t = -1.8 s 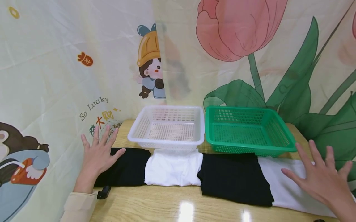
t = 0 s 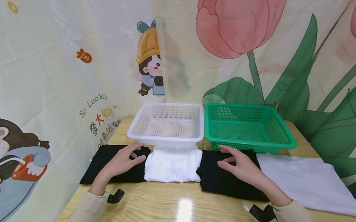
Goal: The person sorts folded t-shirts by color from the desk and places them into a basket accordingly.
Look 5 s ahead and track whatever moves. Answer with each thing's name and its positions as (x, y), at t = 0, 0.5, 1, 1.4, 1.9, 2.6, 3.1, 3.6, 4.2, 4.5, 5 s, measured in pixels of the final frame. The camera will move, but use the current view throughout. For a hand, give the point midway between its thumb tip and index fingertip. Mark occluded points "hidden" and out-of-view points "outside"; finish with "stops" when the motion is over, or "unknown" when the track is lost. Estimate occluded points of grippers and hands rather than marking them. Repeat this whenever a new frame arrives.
folded white t-shirt: (172, 165) (172, 165) (172, 165) (172, 166) (170, 165) (169, 168) (168, 167) (161, 161) (163, 124) (164, 119) (165, 122)
left hand: (143, 151) (149, 150) (151, 150) (155, 155) (154, 156) (155, 156) (154, 160) (143, 152) (143, 116) (147, 112) (151, 117)
right hand: (217, 154) (201, 152) (196, 153) (193, 153) (188, 156) (181, 158) (182, 159) (179, 151) (183, 116) (181, 113) (180, 118)

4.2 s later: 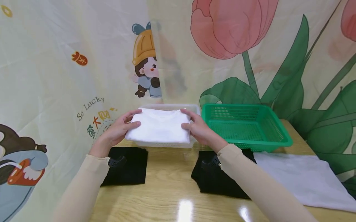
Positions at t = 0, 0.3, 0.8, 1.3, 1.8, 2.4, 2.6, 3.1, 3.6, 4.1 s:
left hand: (140, 117) (144, 114) (148, 118) (150, 118) (151, 120) (152, 122) (152, 122) (152, 123) (151, 118) (186, 129)
right hand: (179, 117) (178, 114) (178, 118) (177, 119) (177, 121) (176, 122) (176, 123) (176, 123) (178, 115) (239, 118)

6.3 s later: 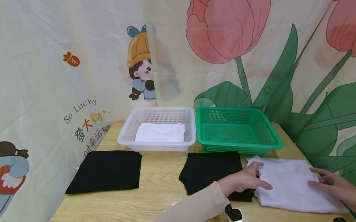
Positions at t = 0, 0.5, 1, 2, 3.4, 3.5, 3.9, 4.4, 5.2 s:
folded lavender-white t-shirt: (292, 184) (289, 187) (289, 188) (258, 176) (172, 131) (168, 129) (161, 124) (159, 126) (159, 127)
left hand: (267, 177) (268, 180) (267, 181) (234, 162) (154, 122) (150, 121) (142, 117) (142, 120) (144, 122)

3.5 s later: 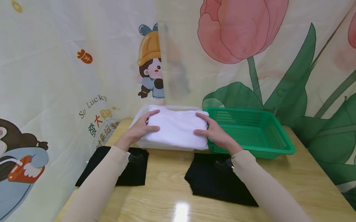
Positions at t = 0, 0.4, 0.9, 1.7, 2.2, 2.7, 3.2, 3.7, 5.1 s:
folded lavender-white t-shirt: (176, 128) (168, 123) (167, 125) (167, 126) stops
left hand: (158, 119) (150, 115) (150, 119) (152, 120) (152, 121) (152, 122) (150, 115) (158, 118) (186, 162)
right hand: (194, 122) (184, 117) (181, 118) (181, 120) (180, 122) (180, 124) (187, 117) (215, 117) (263, 165)

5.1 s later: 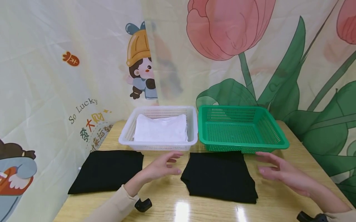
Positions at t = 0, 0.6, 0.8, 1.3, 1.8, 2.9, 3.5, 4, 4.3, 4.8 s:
folded black t-shirt: (219, 176) (219, 176) (220, 176) (221, 176) (221, 176) (234, 173) (253, 146) (248, 124) (244, 123) (240, 125)
left hand: (181, 163) (188, 166) (190, 166) (196, 167) (200, 169) (213, 163) (229, 135) (229, 116) (225, 116) (224, 118)
right hand: (259, 161) (254, 169) (251, 169) (243, 165) (235, 169) (250, 164) (272, 137) (262, 116) (256, 116) (252, 118)

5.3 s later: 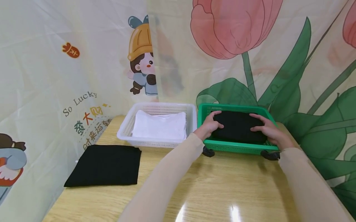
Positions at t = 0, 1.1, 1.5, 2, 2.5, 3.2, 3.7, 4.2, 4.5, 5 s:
left hand: (221, 119) (221, 121) (220, 123) (220, 125) (222, 123) (223, 120) (225, 113) (194, 112) (160, 123) (106, 144)
right hand: (250, 121) (248, 123) (248, 125) (249, 127) (248, 125) (251, 116) (262, 110) (262, 115) (250, 127) (203, 156)

